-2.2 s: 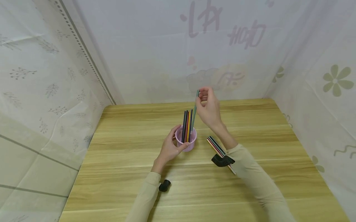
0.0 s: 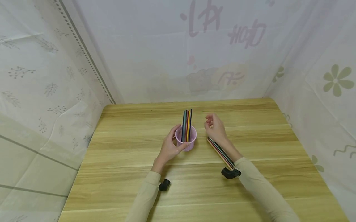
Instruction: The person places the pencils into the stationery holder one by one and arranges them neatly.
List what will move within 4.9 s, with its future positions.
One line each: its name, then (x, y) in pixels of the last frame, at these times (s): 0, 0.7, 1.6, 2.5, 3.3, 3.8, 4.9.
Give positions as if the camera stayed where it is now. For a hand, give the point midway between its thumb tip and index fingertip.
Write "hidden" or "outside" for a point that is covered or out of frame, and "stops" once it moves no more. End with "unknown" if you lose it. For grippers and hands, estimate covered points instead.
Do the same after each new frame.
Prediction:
dark green pencil: (222, 152) (222, 152) (223, 148) (215, 130) (197, 110) (190, 121) (186, 126)
right hand: (203, 121) (209, 133) (212, 137) (205, 114) (198, 94) (189, 106) (189, 114)

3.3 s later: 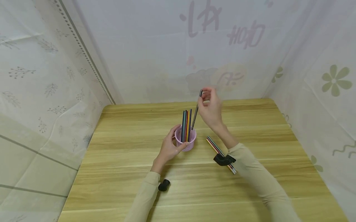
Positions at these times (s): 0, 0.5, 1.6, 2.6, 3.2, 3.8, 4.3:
dark green pencil: (197, 110) (190, 121) (185, 126) stops
green striped pencil: (219, 149) (219, 149) (219, 149) (219, 149) (219, 149) (219, 149) (223, 155)
right hand: (197, 94) (188, 106) (189, 114) (204, 124) (208, 134) (210, 141) (210, 142)

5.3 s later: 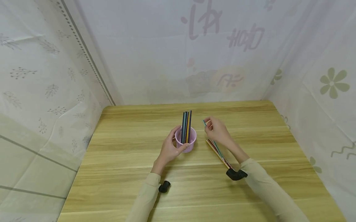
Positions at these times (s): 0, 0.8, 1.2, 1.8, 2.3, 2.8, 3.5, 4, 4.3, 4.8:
green striped pencil: (214, 141) (199, 113) (191, 120) (189, 126) stops
red striped pencil: (221, 156) (221, 156) (221, 156) (221, 156) (221, 156) (221, 156) (221, 156) (221, 156) (226, 155) (221, 144)
right hand: (202, 125) (197, 98) (190, 104) (187, 115) (189, 118) (198, 120) (208, 137) (210, 143) (209, 142) (207, 129)

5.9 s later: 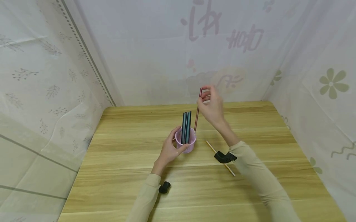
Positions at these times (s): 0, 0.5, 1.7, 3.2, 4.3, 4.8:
red striped pencil: (198, 110) (192, 119) (190, 126) stops
yellow pencil: (220, 158) (220, 158) (220, 158) (220, 158) (218, 152) (212, 138)
right hand: (197, 93) (192, 102) (189, 116) (206, 141) (205, 135) (204, 119)

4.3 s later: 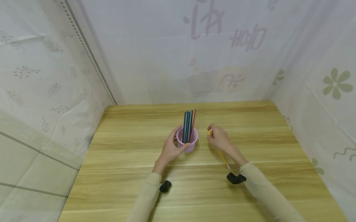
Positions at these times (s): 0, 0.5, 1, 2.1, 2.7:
yellow pencil: (219, 151) (213, 137) (207, 121) (185, 121) (183, 126)
right hand: (206, 134) (206, 118) (204, 104) (185, 106) (181, 116)

